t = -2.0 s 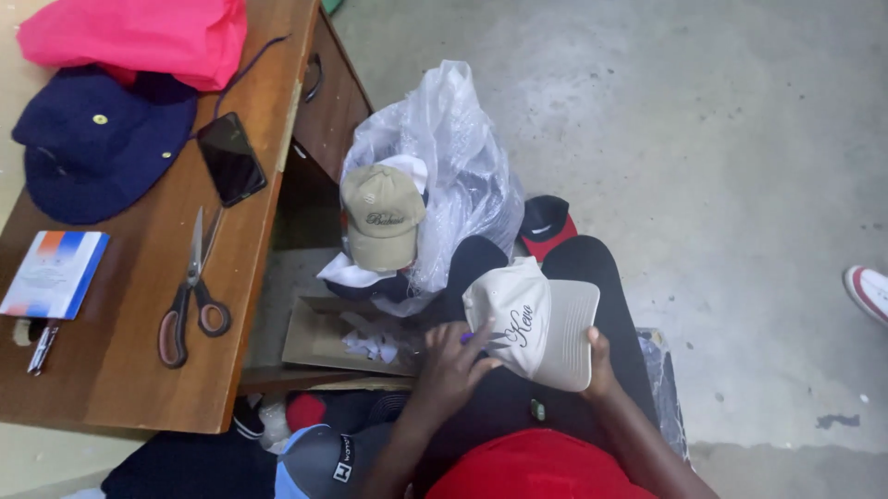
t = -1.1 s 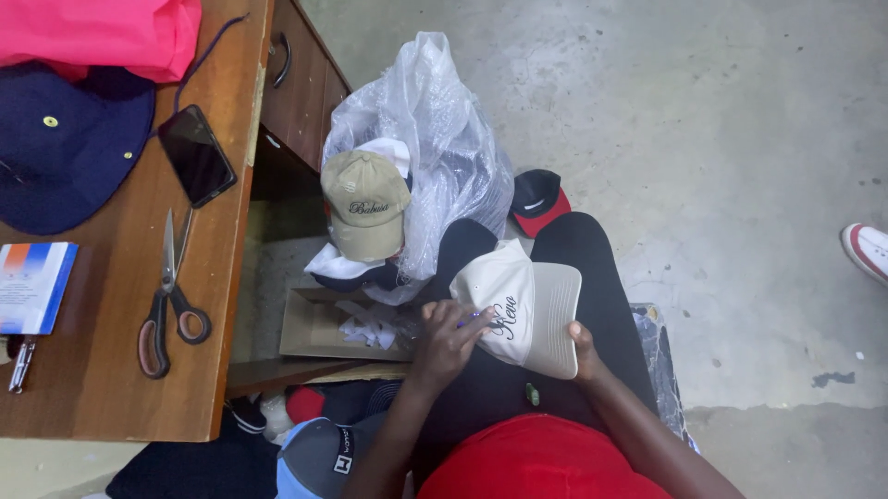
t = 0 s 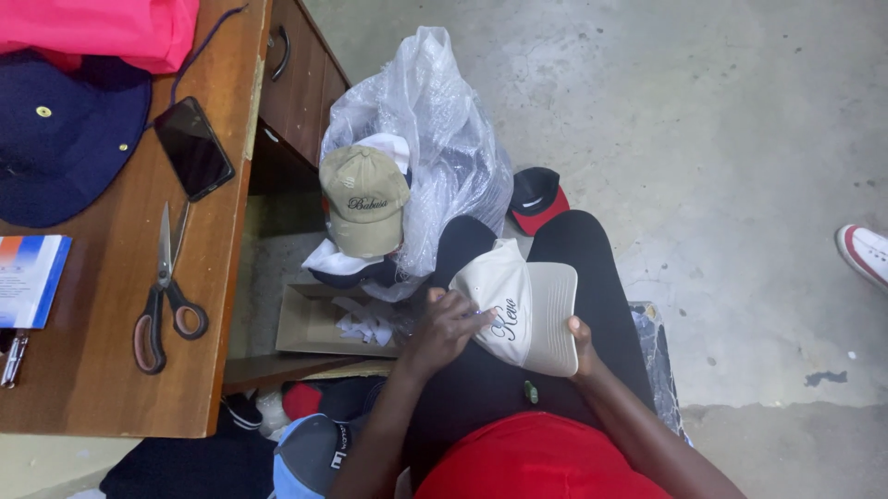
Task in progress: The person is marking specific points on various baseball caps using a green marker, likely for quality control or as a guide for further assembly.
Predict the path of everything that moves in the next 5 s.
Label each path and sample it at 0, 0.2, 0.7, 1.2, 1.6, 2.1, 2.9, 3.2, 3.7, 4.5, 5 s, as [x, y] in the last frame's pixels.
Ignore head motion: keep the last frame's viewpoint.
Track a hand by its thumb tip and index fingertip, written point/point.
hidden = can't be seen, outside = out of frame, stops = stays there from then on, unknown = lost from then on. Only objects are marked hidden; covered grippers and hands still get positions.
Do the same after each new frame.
small purple pen-like tool: [479, 315] [473, 316] [469, 315] [470, 318] [469, 315] [479, 326] [491, 334] [481, 329] [476, 330] [463, 325] [466, 324]
left hand: [484, 325]/[493, 319] [490, 327]/[496, 315] [492, 328]/[500, 310] [491, 328]/[499, 313] [488, 325]/[495, 312] [494, 337]/[501, 314] [501, 335]/[510, 316] [497, 335]/[503, 317] [495, 329]/[501, 315] [483, 333]/[486, 314] [486, 336]/[490, 316]
right hand: [577, 315]/[515, 298] [576, 316]/[517, 296] [577, 325]/[534, 310] [574, 323]/[533, 304] [570, 323]/[520, 298] [569, 324]/[521, 298] [565, 326]/[521, 308] [568, 327]/[522, 301] [572, 328]/[525, 302] [564, 342]/[520, 296] [562, 350]/[522, 306]

